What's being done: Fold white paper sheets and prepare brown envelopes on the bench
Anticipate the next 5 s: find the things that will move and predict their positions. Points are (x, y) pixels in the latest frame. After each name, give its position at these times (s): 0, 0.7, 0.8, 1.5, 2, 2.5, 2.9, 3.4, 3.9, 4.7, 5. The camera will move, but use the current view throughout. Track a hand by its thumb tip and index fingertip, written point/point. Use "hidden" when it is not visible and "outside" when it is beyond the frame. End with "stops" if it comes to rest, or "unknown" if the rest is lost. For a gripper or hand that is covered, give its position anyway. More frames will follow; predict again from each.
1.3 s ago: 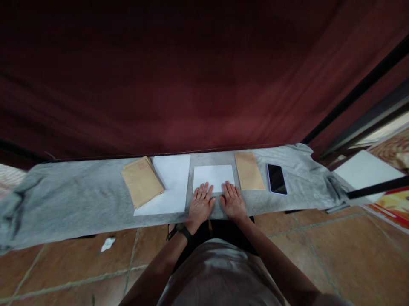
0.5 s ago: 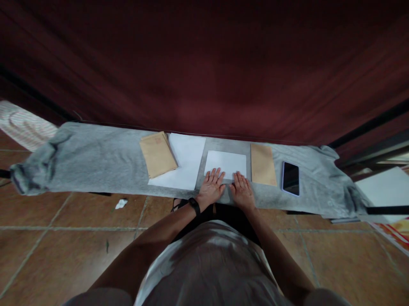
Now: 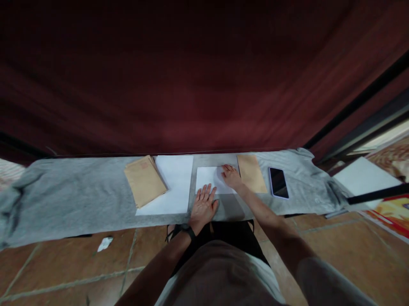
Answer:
folded white paper sheet: (216, 180) (221, 185) (224, 186) (217, 186) stops
left hand: (216, 202)/(215, 189) (215, 203)/(217, 188) (215, 200)/(218, 185) (215, 203)/(217, 205) (218, 199)/(215, 188) (218, 187)/(214, 177) (209, 188)/(203, 178) (209, 188)/(203, 178) (209, 188)/(203, 178) (210, 195)/(206, 184) (210, 200)/(206, 188)
right hand: (223, 174)/(222, 168) (230, 172)/(228, 174) (232, 167)/(229, 171) (234, 189)/(232, 189) (228, 192)/(229, 182) (222, 195)/(220, 185) (224, 189)/(227, 179) (218, 185)/(221, 175) (224, 196)/(226, 184) stops

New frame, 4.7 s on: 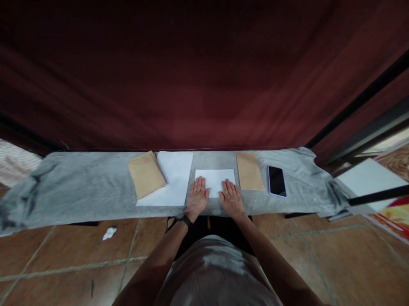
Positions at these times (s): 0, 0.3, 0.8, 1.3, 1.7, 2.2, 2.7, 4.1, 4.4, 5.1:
folded white paper sheet: (215, 183) (215, 183) (215, 183) (215, 183) (216, 182) (215, 182) (215, 183) (213, 182) (213, 181) (221, 170)
left hand: (208, 190)/(204, 179) (207, 195)/(204, 183) (213, 203)/(213, 190) (211, 200)/(209, 188) (216, 181)/(213, 172) (208, 182)/(204, 172) (209, 182)/(205, 172) unknown
right hand: (221, 194)/(223, 182) (221, 193)/(223, 182) (215, 201)/(216, 190) (228, 204)/(230, 191) (227, 204)/(230, 191) (219, 189)/(220, 179) (220, 182)/(224, 172) (222, 181)/(226, 173) (222, 182)/(224, 173) (231, 179)/(224, 172)

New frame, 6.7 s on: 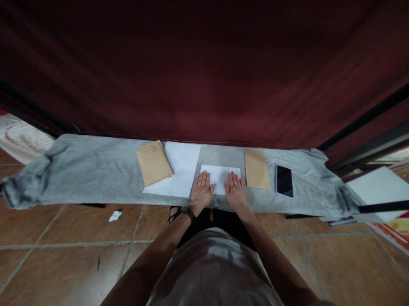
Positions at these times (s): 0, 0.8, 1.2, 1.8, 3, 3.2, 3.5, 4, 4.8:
left hand: (213, 186)/(208, 174) (224, 179)/(222, 169) (215, 177)/(211, 168) (213, 196)/(213, 185) (215, 199)/(218, 190) (212, 199)/(218, 193) (213, 203)/(218, 198) (209, 185)/(208, 189) (210, 173)/(208, 173)
right hand: (226, 185)/(229, 175) (227, 181)/(230, 171) (226, 181)/(230, 171) (228, 175)/(228, 168) (235, 187)/(233, 188) (240, 193)/(235, 187) (239, 204)/(231, 198) (237, 188)/(236, 189) (236, 176)/(238, 176)

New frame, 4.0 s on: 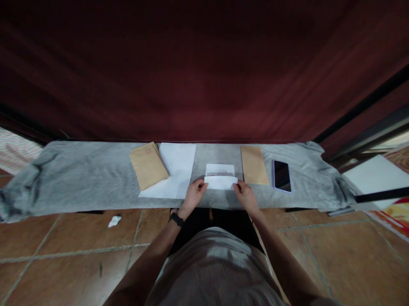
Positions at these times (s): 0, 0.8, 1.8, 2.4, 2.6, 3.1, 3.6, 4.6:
left hand: (206, 184)/(206, 189) (207, 172)/(205, 173) (211, 173)/(210, 169) (225, 198)/(221, 181) (226, 199)/(220, 181) (220, 195)/(219, 180) (217, 186)/(217, 173) (214, 176)/(211, 166)
right hand: (235, 186)/(234, 187) (234, 174)/(236, 173) (222, 180)/(225, 169) (223, 180)/(225, 170) (225, 180)/(226, 170) (220, 189)/(221, 178) (225, 190)/(227, 178) (225, 177)/(228, 168)

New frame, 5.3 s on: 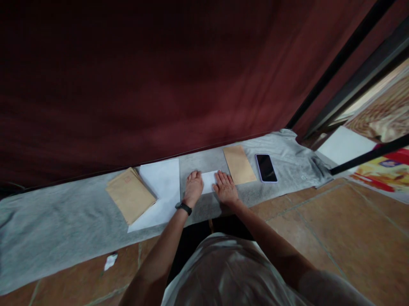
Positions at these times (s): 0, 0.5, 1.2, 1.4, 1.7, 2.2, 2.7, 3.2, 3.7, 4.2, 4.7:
folded white paper sheet: (207, 183) (208, 183) (210, 178) (210, 173) (209, 188) (210, 193) stops
left hand: (201, 180)/(201, 173) (200, 179)/(201, 176) (201, 176)/(201, 176) (199, 179)/(202, 179) (200, 200)/(207, 197) (202, 206)/(210, 199) (214, 199)/(211, 187) (209, 199)/(202, 188) (208, 200)/(202, 187) (210, 200)/(202, 188) (215, 196)/(210, 185)
right hand: (214, 186)/(217, 174) (214, 186)/(216, 174) (222, 178)/(224, 164) (224, 174)/(218, 167) (227, 193)/(219, 190) (220, 196)/(216, 189) (213, 200)/(210, 188) (219, 196)/(219, 184) (210, 199)/(209, 187) (218, 196)/(219, 184) (219, 196)/(218, 184)

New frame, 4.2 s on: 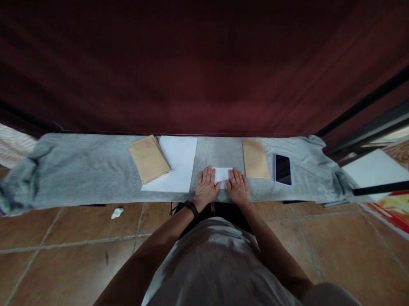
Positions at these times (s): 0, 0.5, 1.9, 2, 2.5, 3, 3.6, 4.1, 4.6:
left hand: (219, 183)/(214, 170) (225, 181)/(223, 169) (215, 180)/(211, 169) (216, 180)/(212, 169) (214, 183)/(210, 171) (214, 183)/(209, 172) (222, 187)/(220, 174) (224, 193)/(221, 178) (220, 192)/(221, 178)
right hand: (227, 182)/(231, 171) (228, 182)/(230, 171) (227, 182)/(230, 170) (227, 182)/(230, 170) (227, 182)/(231, 170) (221, 188)/(223, 177) (230, 192)/(234, 180) (231, 192)/(234, 180) (220, 186)/(221, 175)

